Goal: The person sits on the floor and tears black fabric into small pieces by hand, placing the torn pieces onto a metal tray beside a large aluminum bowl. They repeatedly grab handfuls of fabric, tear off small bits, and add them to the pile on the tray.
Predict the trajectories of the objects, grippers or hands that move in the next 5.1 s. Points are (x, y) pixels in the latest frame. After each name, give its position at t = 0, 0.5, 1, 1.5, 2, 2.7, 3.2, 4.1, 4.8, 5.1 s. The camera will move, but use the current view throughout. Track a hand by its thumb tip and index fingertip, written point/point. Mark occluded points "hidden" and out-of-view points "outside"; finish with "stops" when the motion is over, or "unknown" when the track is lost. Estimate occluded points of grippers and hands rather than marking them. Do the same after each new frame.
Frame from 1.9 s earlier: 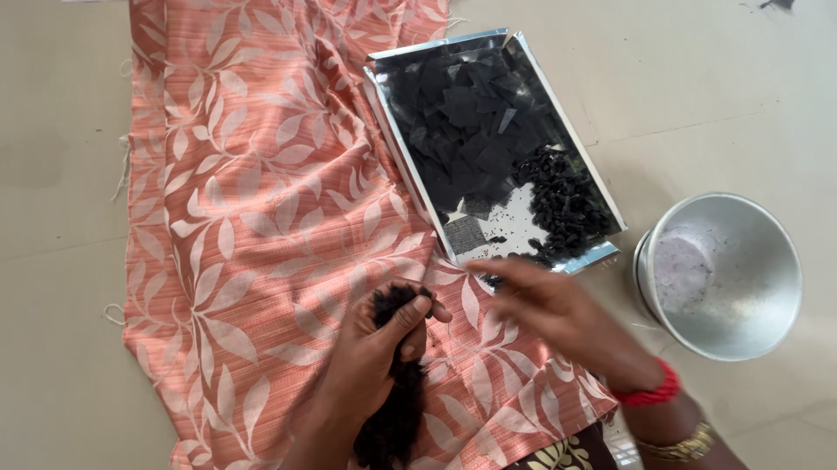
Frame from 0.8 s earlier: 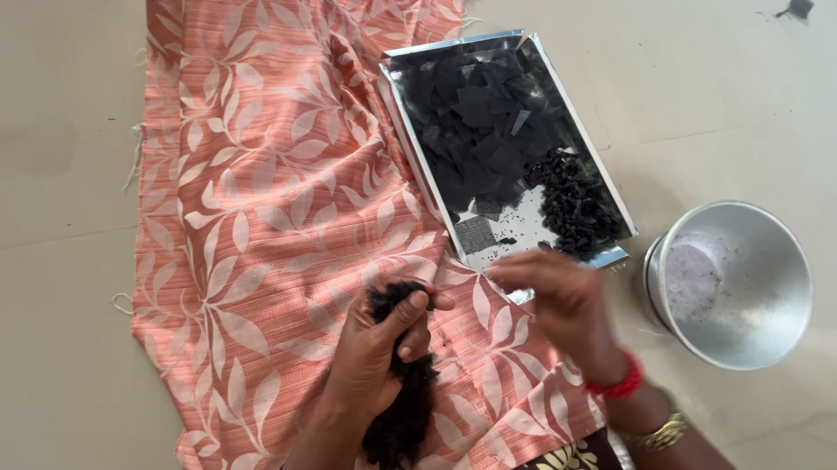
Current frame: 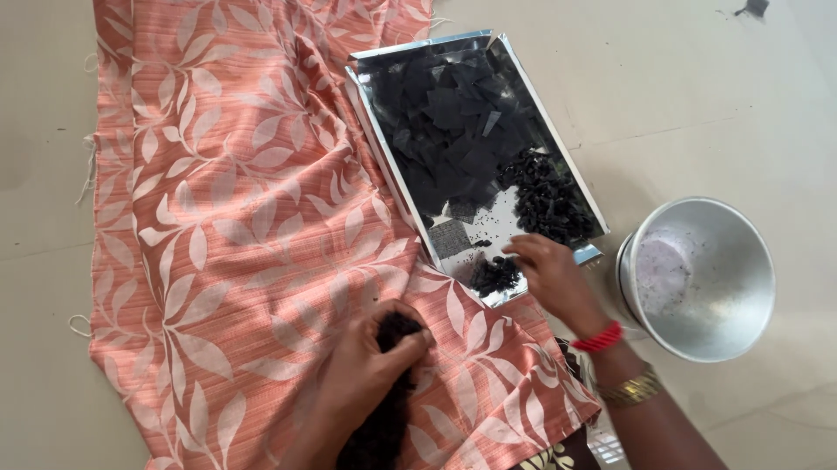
black fabric garland: (386, 398) (378, 376) (385, 396) (386, 397) (389, 400) (386, 399) (392, 401) (375, 405) (374, 406) (389, 408)
small black fabric piece: hidden (449, 265) (413, 298) (402, 303) hidden hidden hidden hidden hidden hidden
left hand: (428, 337)/(424, 336) (394, 297)/(400, 299) (407, 315)/(415, 303) (405, 314)/(401, 324) (416, 321)/(423, 322) (411, 316)/(416, 321) (416, 321)/(415, 312) (382, 312)/(390, 308) (397, 319)/(396, 312) (417, 328)/(418, 317)
right hand: (517, 261)/(506, 253) (457, 272)/(448, 270) (429, 305)/(419, 299) (427, 328)/(408, 297) (427, 347)/(419, 351) (439, 353)/(429, 357) (462, 329)/(450, 344) (606, 304)/(587, 316) (455, 359)/(433, 356) (423, 325)/(398, 285)

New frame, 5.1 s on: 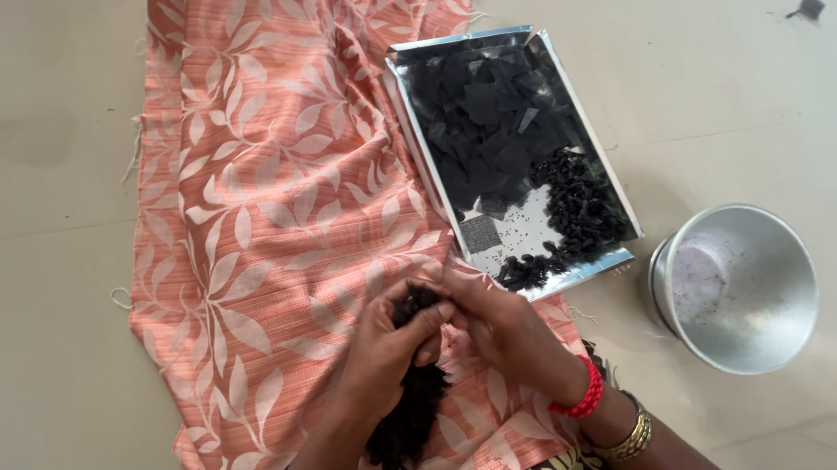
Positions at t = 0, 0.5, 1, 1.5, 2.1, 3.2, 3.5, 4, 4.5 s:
left hand: (446, 310)/(446, 299) (420, 311)/(425, 302) (447, 336)/(442, 336) (456, 342)/(452, 344) (443, 313)/(445, 322) (433, 302)/(439, 301) (435, 308)/(441, 306) (429, 298)/(425, 304) (436, 305)/(444, 305)
right hand: (451, 307)/(428, 267) (544, 301)/(508, 286) (580, 297)/(549, 285) (555, 257)/(542, 240) (488, 257)/(487, 251) (453, 306)/(442, 290) (457, 307)/(446, 295) (447, 320)/(427, 287) (439, 346)/(425, 344)

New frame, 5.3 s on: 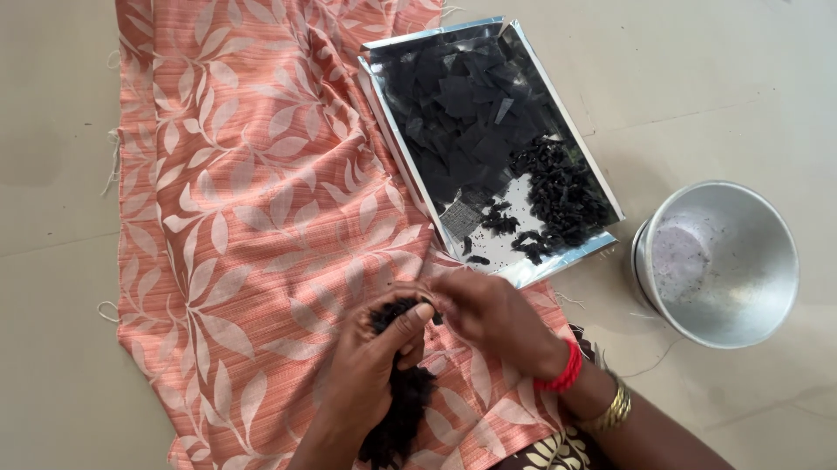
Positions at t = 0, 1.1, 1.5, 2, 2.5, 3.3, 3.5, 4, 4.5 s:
black fabric garland: (403, 388) (396, 391) (405, 391) (410, 392) (404, 395) (401, 394) (403, 398) (411, 387) (413, 372)
left hand: (423, 311)/(430, 305) (398, 302)/(402, 302) (424, 308)/(434, 308) (432, 311)/(433, 311) (410, 308)/(420, 306) (400, 315)/(419, 310) (399, 342)/(428, 321) (409, 296)/(408, 296) (412, 295)/(417, 295)
right hand: (437, 303)/(429, 290) (559, 269)/(540, 278) (472, 304)/(445, 276) (444, 308)/(426, 270) (507, 303)/(468, 292) (569, 271)/(574, 279) (553, 272)/(556, 275) (477, 297)/(466, 287) (439, 314)/(437, 302)

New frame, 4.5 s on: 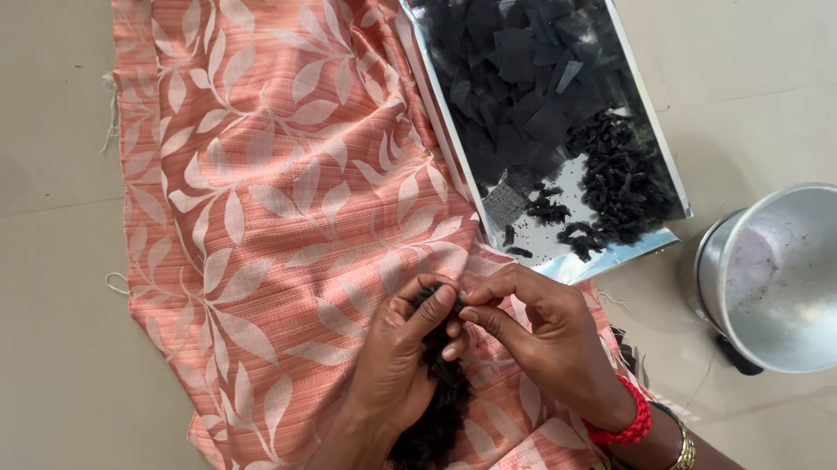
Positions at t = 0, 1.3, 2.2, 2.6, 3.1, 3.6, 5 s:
black fabric garland: (441, 381) (440, 384) (434, 388) (414, 396) (430, 406) (430, 390) (438, 392)
small black fabric piece: (519, 252) (519, 252) (519, 252) (519, 252) (519, 252) (519, 252) (460, 286)
left hand: (443, 293)/(449, 292) (442, 292)/(443, 295) (445, 295)/(445, 295) (434, 318)/(433, 313) (478, 338)/(470, 336) (471, 310)/(469, 311) (461, 299)/(459, 299)
right hand: (473, 317)/(472, 303) (471, 315)/(472, 297) (468, 312)/(461, 295) (486, 359)/(470, 361) (615, 306)/(598, 315) (602, 238)/(593, 223) (487, 322)/(474, 263)

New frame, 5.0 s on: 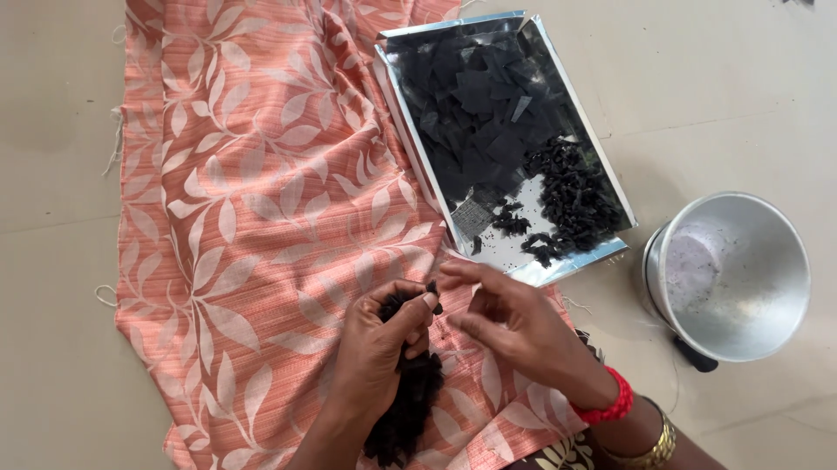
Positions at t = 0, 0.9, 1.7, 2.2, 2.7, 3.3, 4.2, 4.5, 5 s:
left hand: (430, 299)/(429, 300) (439, 304)/(444, 297) (444, 303)/(445, 301) (440, 302)/(441, 300) (420, 295)/(428, 296) (427, 310)/(439, 304) (444, 311)/(446, 306) (422, 299)/(437, 291) (437, 317)/(445, 312)
right hand: (454, 319)/(442, 267) (465, 343)/(454, 349) (494, 335)/(478, 343) (492, 301)/(481, 318) (472, 308)/(444, 280) (616, 280)/(588, 276) (455, 311)/(431, 258) (446, 334)/(414, 310) (528, 301)/(491, 297)

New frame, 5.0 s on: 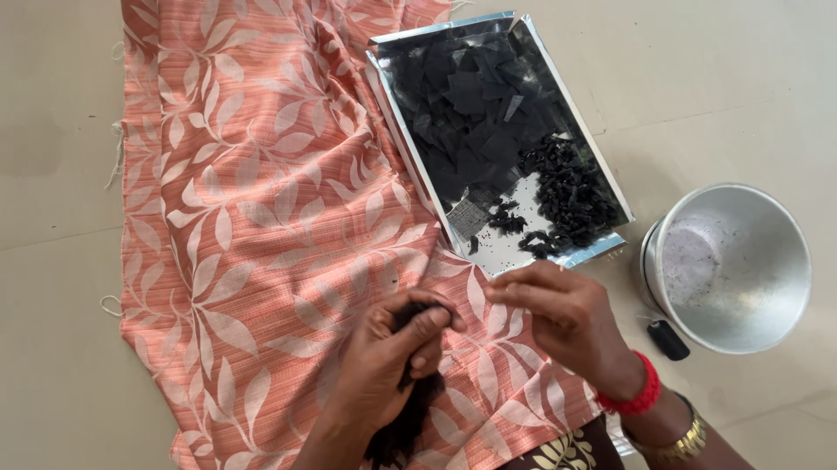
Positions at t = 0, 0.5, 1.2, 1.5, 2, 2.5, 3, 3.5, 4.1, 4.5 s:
black fabric garland: (413, 392) (398, 385) (402, 379) (393, 372) (402, 378) (402, 386) (415, 389) (416, 433) (441, 444) (426, 401)
small black fabric piece: (473, 244) (473, 244) (453, 265) (444, 274) (429, 289) (429, 317) hidden hidden hidden hidden
left hand: (435, 316)/(443, 311) (428, 315)/(425, 306) (432, 317)/(430, 316) (422, 299)/(427, 302) (423, 300)/(432, 290) (425, 316)/(422, 311) (437, 331)/(443, 323) (442, 382)/(436, 375) (466, 393)/(469, 380) (457, 374)/(461, 375)
right hand: (527, 299)/(490, 295) (661, 349)/(670, 362) (491, 261)/(467, 248) (479, 243)/(469, 235) (445, 296)/(441, 289) (450, 328)/(435, 309) (456, 343)/(446, 323) (467, 387)/(447, 383) (479, 336)/(458, 330) (526, 360)/(508, 377)

